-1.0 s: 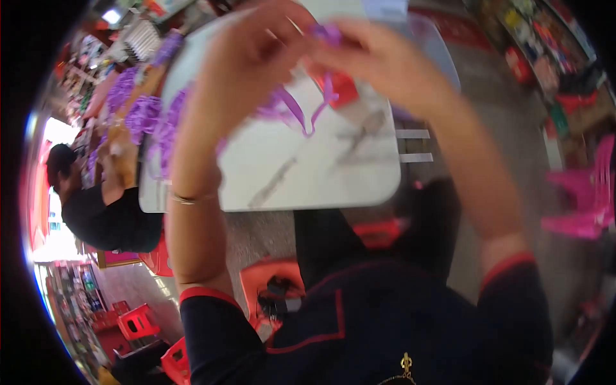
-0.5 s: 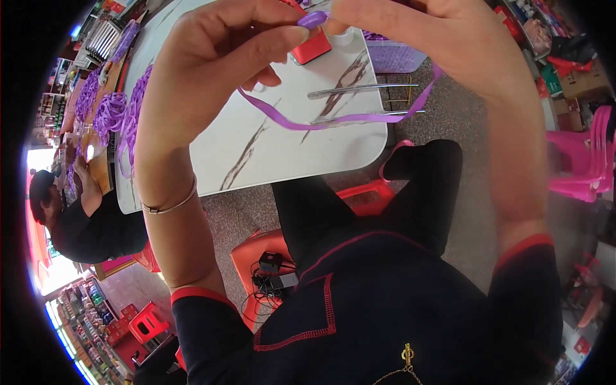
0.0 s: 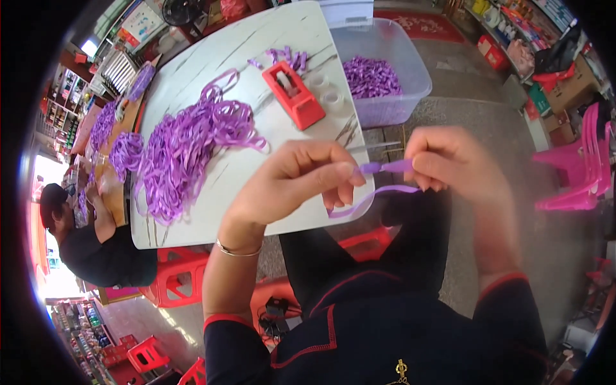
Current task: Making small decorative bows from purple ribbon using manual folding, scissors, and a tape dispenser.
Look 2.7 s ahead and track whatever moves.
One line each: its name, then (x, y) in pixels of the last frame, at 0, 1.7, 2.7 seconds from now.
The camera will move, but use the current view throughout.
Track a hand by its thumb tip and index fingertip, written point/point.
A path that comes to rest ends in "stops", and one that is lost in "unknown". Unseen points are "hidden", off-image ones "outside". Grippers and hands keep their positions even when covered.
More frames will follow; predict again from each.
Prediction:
purple ribbon strip: (383, 173) (443, 160) (400, 172)
left hand: (347, 166)/(353, 181) (429, 123)/(442, 144) (339, 100)/(348, 113)
right hand: (411, 162)/(411, 173) (423, 225)/(418, 219) (422, 265)/(421, 260)

